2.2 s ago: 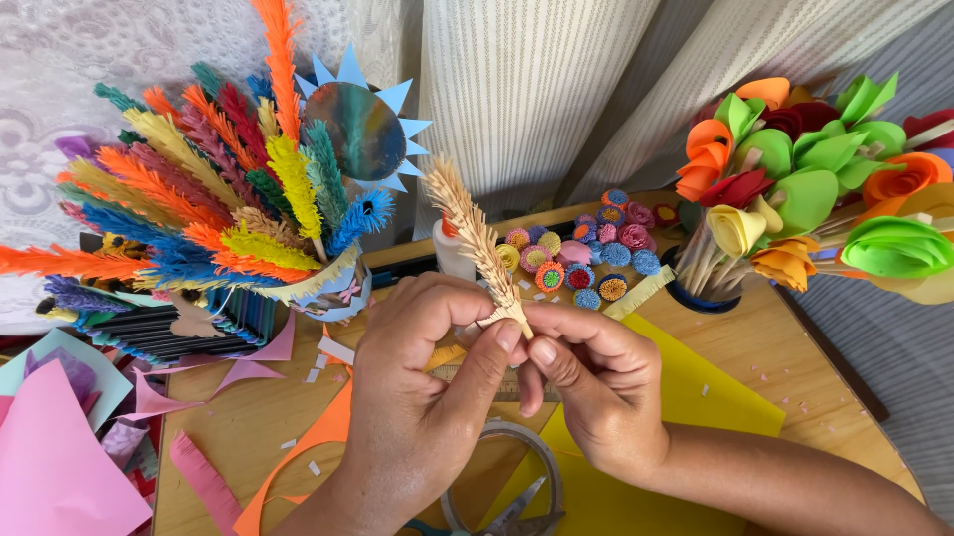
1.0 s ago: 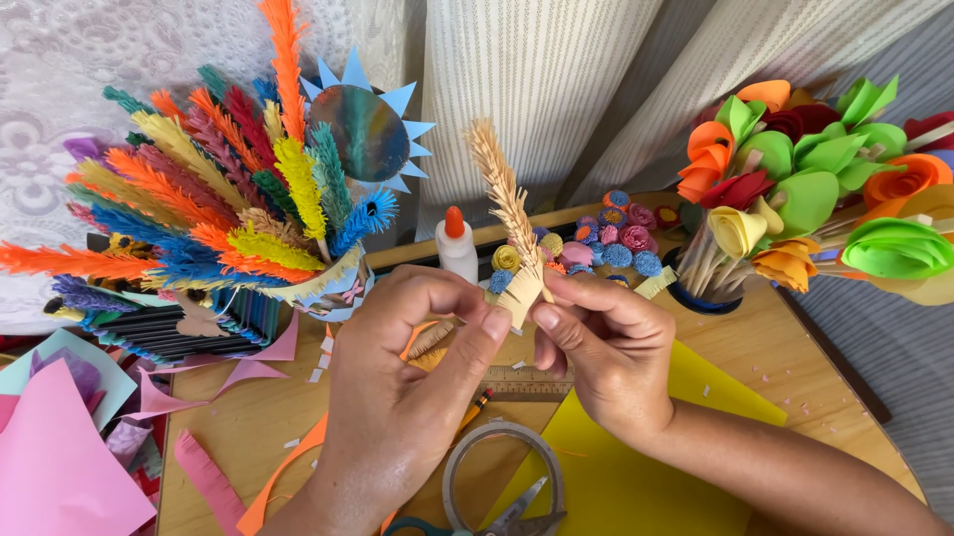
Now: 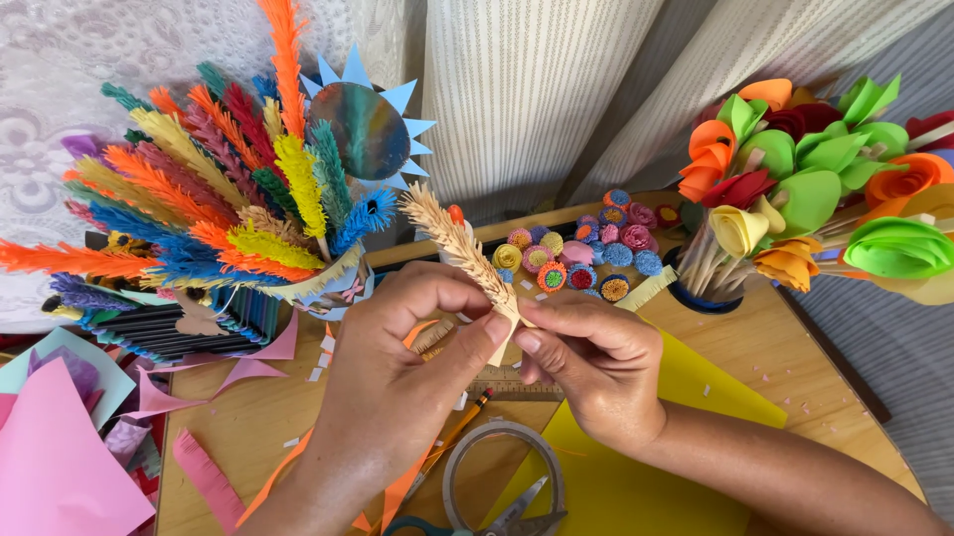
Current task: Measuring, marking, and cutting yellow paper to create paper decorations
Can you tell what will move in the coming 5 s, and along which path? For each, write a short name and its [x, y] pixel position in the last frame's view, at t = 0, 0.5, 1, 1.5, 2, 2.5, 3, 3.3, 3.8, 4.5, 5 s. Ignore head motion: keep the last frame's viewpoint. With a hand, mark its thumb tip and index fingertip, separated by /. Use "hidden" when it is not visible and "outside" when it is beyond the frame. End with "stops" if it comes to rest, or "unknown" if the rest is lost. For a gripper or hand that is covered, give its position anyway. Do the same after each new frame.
tan paper wheat stalk: [474, 265] [477, 266] [475, 266] [476, 266] [470, 269] [466, 268] [455, 285] [470, 307] [570, 231] [583, 236] [590, 238]
left hand: [502, 317]/[497, 319] [508, 321]/[500, 331] [508, 325]/[502, 336] [505, 318]/[503, 330] [502, 316]/[494, 326] [499, 316]/[480, 309] [500, 329]/[489, 321] [506, 347]/[499, 333] [544, 353]/[546, 329] [576, 387]/[562, 403] [576, 393]/[562, 408]
right hand: [527, 345]/[526, 315] [530, 347]/[522, 311] [535, 348]/[521, 311] [537, 349]/[519, 308] [517, 358]/[513, 310] [527, 349]/[510, 309] [524, 347]/[507, 325] [513, 353]/[510, 338] [566, 291]/[538, 257] [558, 297]/[558, 302] [567, 301]/[556, 301]

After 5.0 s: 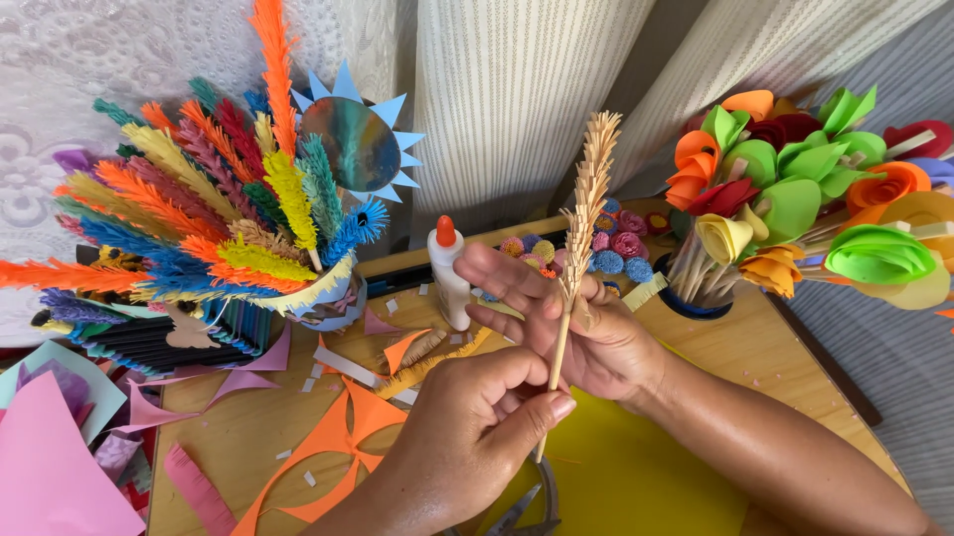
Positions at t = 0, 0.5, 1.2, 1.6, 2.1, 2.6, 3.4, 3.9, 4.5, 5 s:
tan paper wheat stalk: [578, 246] [576, 247] [594, 259] [604, 269] [595, 259] [605, 247] [582, 240] [587, 243] [579, 233] [570, 240]
left hand: [566, 400]/[553, 415] [557, 394]/[554, 410] [547, 386]/[534, 408] [550, 394]/[536, 414] [548, 387]/[525, 414] [555, 395]/[572, 392] [549, 380]/[550, 402] [550, 380]/[537, 412] [544, 374]/[539, 405] [544, 372]/[542, 394]
right hand: [555, 309]/[544, 309] [566, 314]/[542, 303] [577, 330]/[552, 315] [581, 340]/[556, 326] [569, 331]/[554, 327] [584, 320]/[549, 312] [560, 321]/[541, 296] [559, 328]/[547, 313] [561, 311]/[533, 296] [551, 315]/[529, 305]

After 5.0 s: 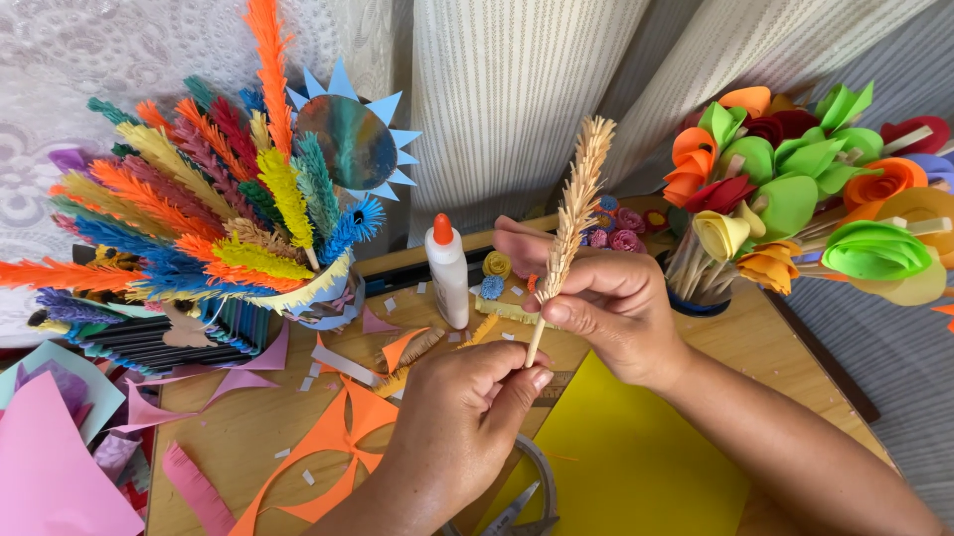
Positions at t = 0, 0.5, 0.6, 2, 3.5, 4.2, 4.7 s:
tan paper wheat stalk: [568, 235] [547, 233] [545, 233] [509, 235] [492, 274] [495, 283] [479, 291]
left hand: [542, 366]/[541, 388] [533, 363]/[495, 396] [535, 364]/[511, 385] [516, 351]/[521, 348] outside [21, 225]/outside [191, 248]/[165, 231]
right hand: [549, 309]/[527, 299] [536, 300]/[512, 311] [534, 296]/[513, 312] [521, 280]/[490, 279] [488, 330]/[475, 333] [484, 343]/[479, 336] [478, 342]/[462, 348]

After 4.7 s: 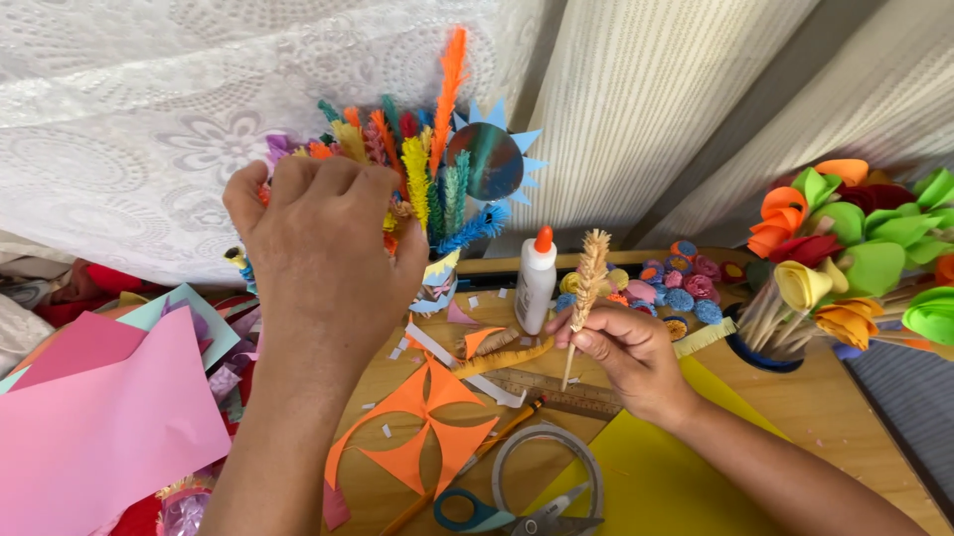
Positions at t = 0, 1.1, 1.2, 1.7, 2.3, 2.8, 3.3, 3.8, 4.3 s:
tan paper wheat stalk: [584, 295] [601, 258] [604, 253] [601, 263] [595, 266] [599, 269] [594, 279] [575, 294] [431, 176]
tan paper wheat stalk: hidden hidden [501, 157] [583, 285] [594, 284] [593, 283] [589, 288] [555, 295] [406, 190]
right hand: [577, 336]/[560, 341] [594, 297]/[577, 298] [598, 296]/[580, 295] [593, 312]/[581, 300] [585, 322]/[579, 304] [580, 328]/[574, 309] [577, 329]/[573, 314] [580, 340]/[563, 318] [562, 356]/[545, 338]

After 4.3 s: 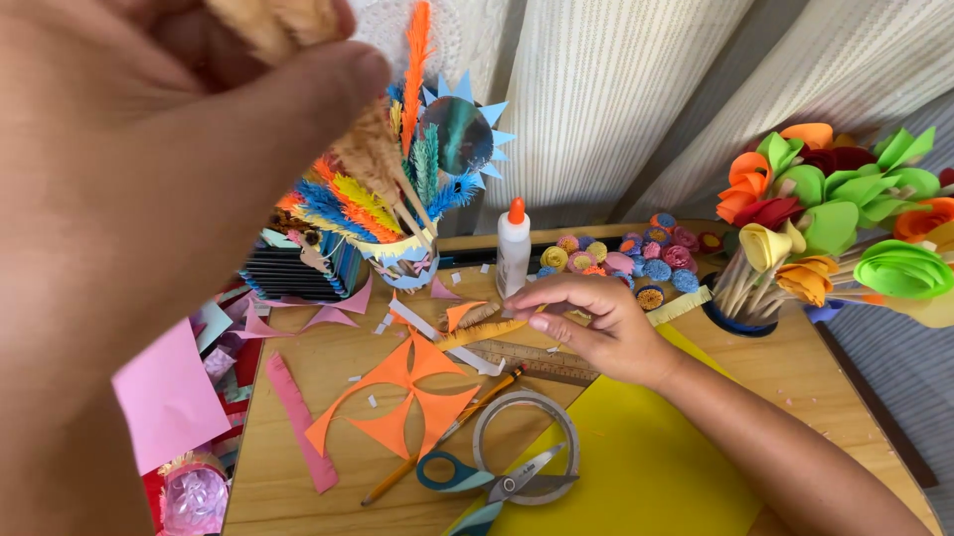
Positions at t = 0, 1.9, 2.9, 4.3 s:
tan paper wheat stalk: [376, 141] [414, 151] stops
tan paper wheat stalk: [355, 156] [384, 171] stops
left hand: [327, 170]/[267, 192] [380, 92]/[338, 79] [477, 374]/[490, 329] [444, 366]/[455, 312]
right hand: [530, 323]/[514, 307] [531, 330]/[527, 326] [521, 352]/[504, 352] [539, 340]/[531, 324]

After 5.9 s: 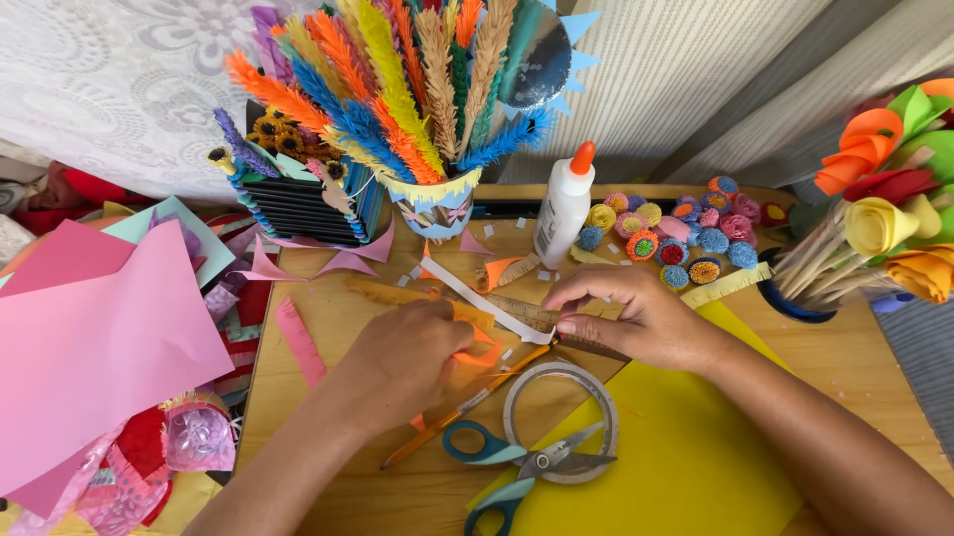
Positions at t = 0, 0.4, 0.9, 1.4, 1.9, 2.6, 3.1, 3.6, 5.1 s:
orange paper cutout scrap: [470, 351] [438, 332] [458, 334] stops
teal-handled scissors: [532, 462] [532, 462] [532, 462] [571, 446] [558, 470] [508, 398] [496, 390] [498, 391] [442, 325]
tape roll: [560, 421] [560, 421] [560, 421] [558, 420] [545, 419] [461, 352] [454, 348] [456, 348] [420, 314]
yellow paper sheet: [683, 432] [683, 432] [683, 432] [683, 432] [692, 446] [669, 471] stops
transparent ruler: [540, 319] [540, 319] [540, 319] [540, 319] [540, 319] [540, 319] [540, 319] [540, 319] [567, 325]
left hand: [444, 363]/[457, 357] [430, 314]/[436, 290] [558, 493]/[537, 446] [539, 450]/[535, 445] [520, 457]/[515, 453] [456, 384]/[463, 401] [453, 385]/[455, 399] [465, 394]/[459, 395] [433, 341]/[417, 314]
right hand: [560, 320]/[542, 304] [570, 306]/[552, 292] [569, 341]/[565, 339] [650, 282]/[632, 259] [724, 535]/[659, 474] [630, 341]/[621, 316] [604, 262]/[602, 257] [625, 270]/[622, 276] [590, 344]/[566, 319]

